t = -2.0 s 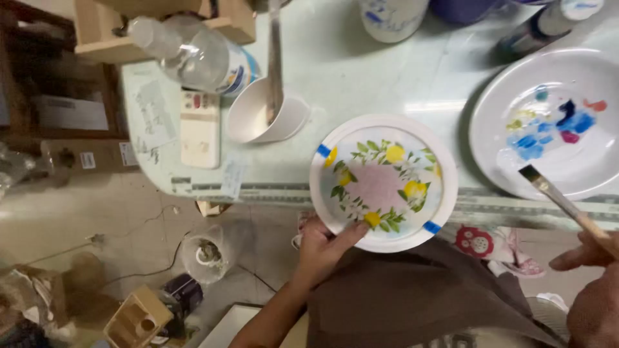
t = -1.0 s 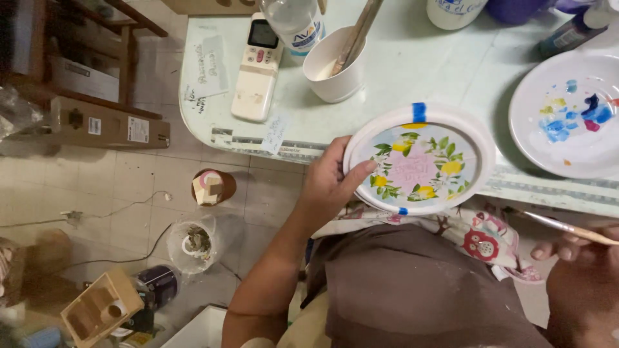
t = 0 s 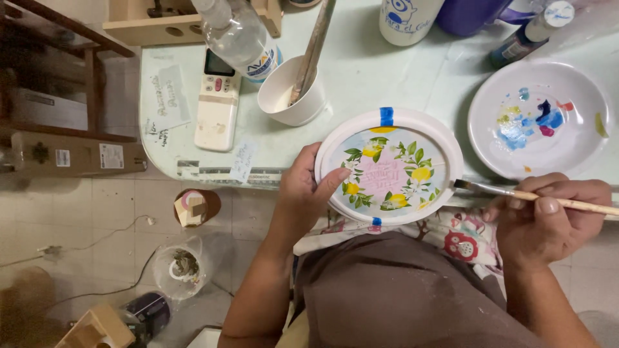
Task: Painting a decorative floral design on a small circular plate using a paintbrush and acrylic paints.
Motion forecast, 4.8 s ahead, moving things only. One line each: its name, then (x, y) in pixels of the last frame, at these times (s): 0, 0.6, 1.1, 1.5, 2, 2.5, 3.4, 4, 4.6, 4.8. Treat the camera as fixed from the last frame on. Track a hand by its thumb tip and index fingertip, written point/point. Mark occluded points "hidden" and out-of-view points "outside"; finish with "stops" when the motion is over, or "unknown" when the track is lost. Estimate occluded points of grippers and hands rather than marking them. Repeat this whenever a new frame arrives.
flat paintbrush with light wooden handle: (544, 198) (537, 196) (537, 190) (535, 190) (538, 192) (540, 190) (549, 188) (552, 189) stops
right hand: (543, 197)/(545, 201) (541, 198)/(549, 196) (540, 192)/(548, 189) (537, 193)/(544, 187) (542, 194)/(550, 194) (540, 189)/(545, 188) (544, 185)/(552, 185) (548, 186)/(557, 183) (543, 187)/(544, 186) (554, 188)/(559, 187)

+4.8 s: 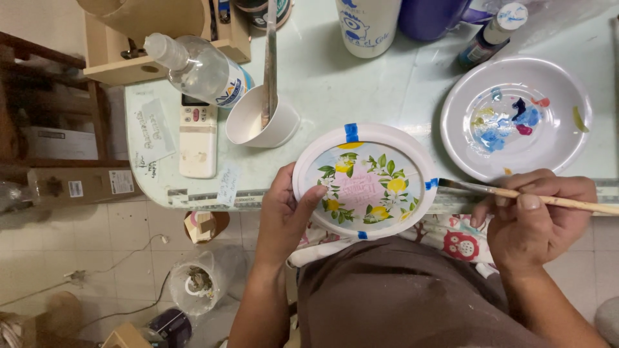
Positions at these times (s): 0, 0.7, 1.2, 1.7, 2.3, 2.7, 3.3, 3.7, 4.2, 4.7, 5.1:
round white plate with lemon wreath design: (366, 182) (366, 181) (365, 181) (359, 197) (370, 182) (372, 183) (373, 184) (372, 183) (372, 183) (373, 185) (383, 177)
flat paintbrush with light wooden handle: (532, 197) (531, 208) (542, 208) (570, 186) (594, 208) (595, 208) (588, 198) (585, 198) (586, 196) (586, 198) (599, 229)
left hand: (322, 188)/(313, 162) (323, 188)/(314, 162) (323, 186)/(314, 161) (308, 182)/(311, 158) (333, 165)/(326, 126) (333, 165)/(325, 129) (334, 166)/(327, 128) (334, 167)/(327, 126) (336, 166)/(327, 126) (334, 167)/(327, 126) (344, 165)/(327, 134)
right hand: (530, 194)/(537, 191) (512, 203)/(505, 209) (535, 206)/(544, 203) (570, 192)/(566, 184) (591, 215)/(559, 212) (575, 213)/(553, 213) (558, 203)/(540, 204) (561, 199)/(543, 203) (552, 195)/(538, 200) (558, 196)/(537, 205) (611, 229)/(610, 223)

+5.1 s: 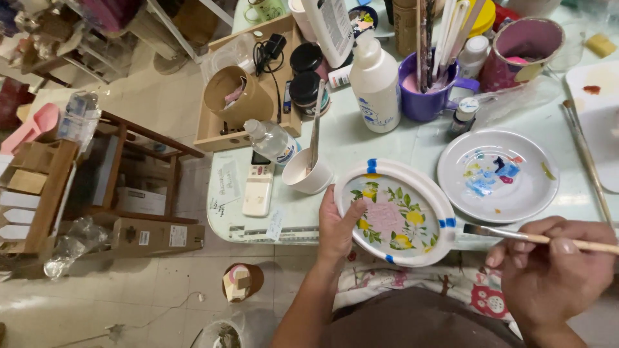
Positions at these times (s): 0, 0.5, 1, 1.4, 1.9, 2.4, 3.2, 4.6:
round white plate with lemon wreath design: (395, 213) (399, 215) (413, 250) (379, 242) (388, 241) (389, 241) (391, 239) (409, 271)
flat paintbrush with light wooden handle: (549, 241) (519, 242) (487, 244) (481, 278) (472, 328) (463, 320) (464, 319) (447, 306)
left hand: (364, 201)/(353, 183) (360, 228)/(343, 201) (390, 265)/(364, 205) (362, 259)/(354, 241) (371, 256)/(364, 241) (372, 258)/(367, 241) (371, 256)/(367, 238) (380, 267)/(368, 251)
right hand: (554, 238)/(559, 238) (464, 241)/(492, 201) (443, 247)/(450, 219) (539, 264)/(544, 222) (454, 314)/(459, 300) (441, 300)/(445, 296) (447, 298)/(445, 296) (431, 285)/(440, 292)

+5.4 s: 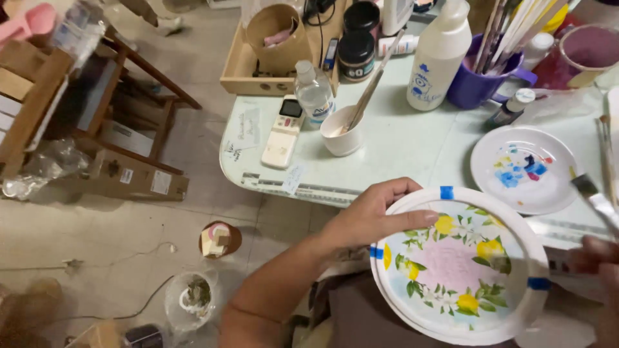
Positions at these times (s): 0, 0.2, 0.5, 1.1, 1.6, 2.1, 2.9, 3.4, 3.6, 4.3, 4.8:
round white plate with lemon wreath design: (458, 266) (460, 273) (460, 260) (461, 259) (455, 253) (443, 211) (432, 149) (438, 167) (442, 170) (449, 173) (450, 167)
flat paintbrush with light wooden handle: (600, 203) (566, 260) (544, 275) (531, 274) (566, 258) (576, 269) (556, 266) (521, 301) (515, 297) (504, 293) (505, 296)
left hand: (434, 218)/(431, 208) (440, 227)/(434, 216) (445, 217)/(429, 205) (449, 218)/(433, 205) (449, 217)/(433, 203) (463, 221)/(442, 123) (413, 207)/(397, 173) (410, 217)/(396, 197) (411, 218)/(399, 204) (416, 219)/(405, 199) (418, 218)/(407, 198)
right hand: (608, 270)/(584, 243) (588, 270)/(574, 252) (521, 285)/(521, 247) (503, 266)/(503, 261) (544, 262)/(546, 245) (492, 230)/(545, 217) (539, 223)/(527, 216) (495, 280)/(504, 275) (484, 270)/(493, 268) (470, 264)/(471, 256) (471, 263)/(477, 259)

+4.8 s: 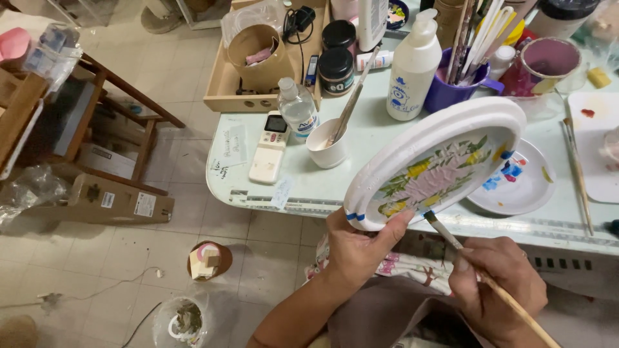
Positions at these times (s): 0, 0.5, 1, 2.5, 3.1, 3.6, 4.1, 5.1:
round white plate with lemon wreath design: (434, 165) (422, 155) (408, 149) (407, 152) (412, 165) (430, 210) (412, 224) (416, 165)
flat paintbrush with light wooden handle: (496, 286) (498, 287) (520, 295) hidden (570, 251) (564, 271) (485, 243) hidden
left hand: (409, 216)/(396, 199) (407, 211)/(398, 194) (396, 197)/(388, 165) (388, 192)/(387, 177) (387, 200)/(388, 183) (389, 215)/(389, 201) (381, 215)/(382, 196) (388, 196)/(387, 176)
right hand: (462, 257)/(467, 253) (464, 260)/(464, 256) (504, 289)/(515, 281) (566, 264)/(582, 222) (581, 212)/(565, 199) (569, 196)/(549, 178) (441, 239)/(449, 194) (544, 200)/(556, 175)

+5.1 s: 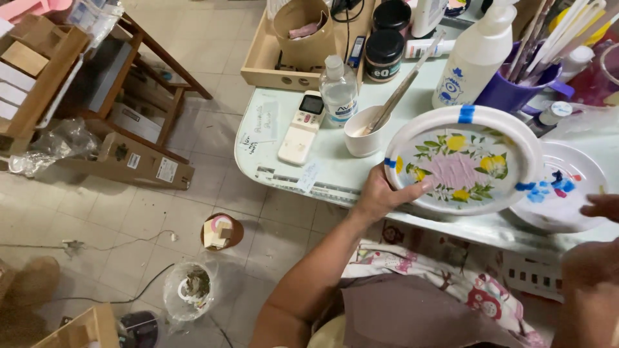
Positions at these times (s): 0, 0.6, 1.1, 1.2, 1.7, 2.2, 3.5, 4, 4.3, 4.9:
round white plate with lemon wreath design: (462, 160) (463, 169) (463, 174) (462, 174) (379, 163) (383, 200) (387, 192) (379, 190) (378, 181) (378, 174)
flat paintbrush with light wooden handle: hidden hidden hidden hidden outside (597, 235) outside outside outside outside
left hand: (427, 189)/(426, 169) (429, 195)/(431, 175) (429, 194)/(428, 171) (430, 198)/(424, 173) (376, 186)/(373, 157) (373, 183)/(369, 189) (376, 176)/(385, 177) (378, 178)/(381, 182) (379, 175)/(382, 178) (381, 171)/(385, 174)
right hand: (591, 218)/(609, 193) (589, 222)/(583, 258) (615, 232)/(592, 224) (602, 227)/(586, 222) outside (589, 216)/(577, 215) outside outside outside (597, 235)/(586, 233)

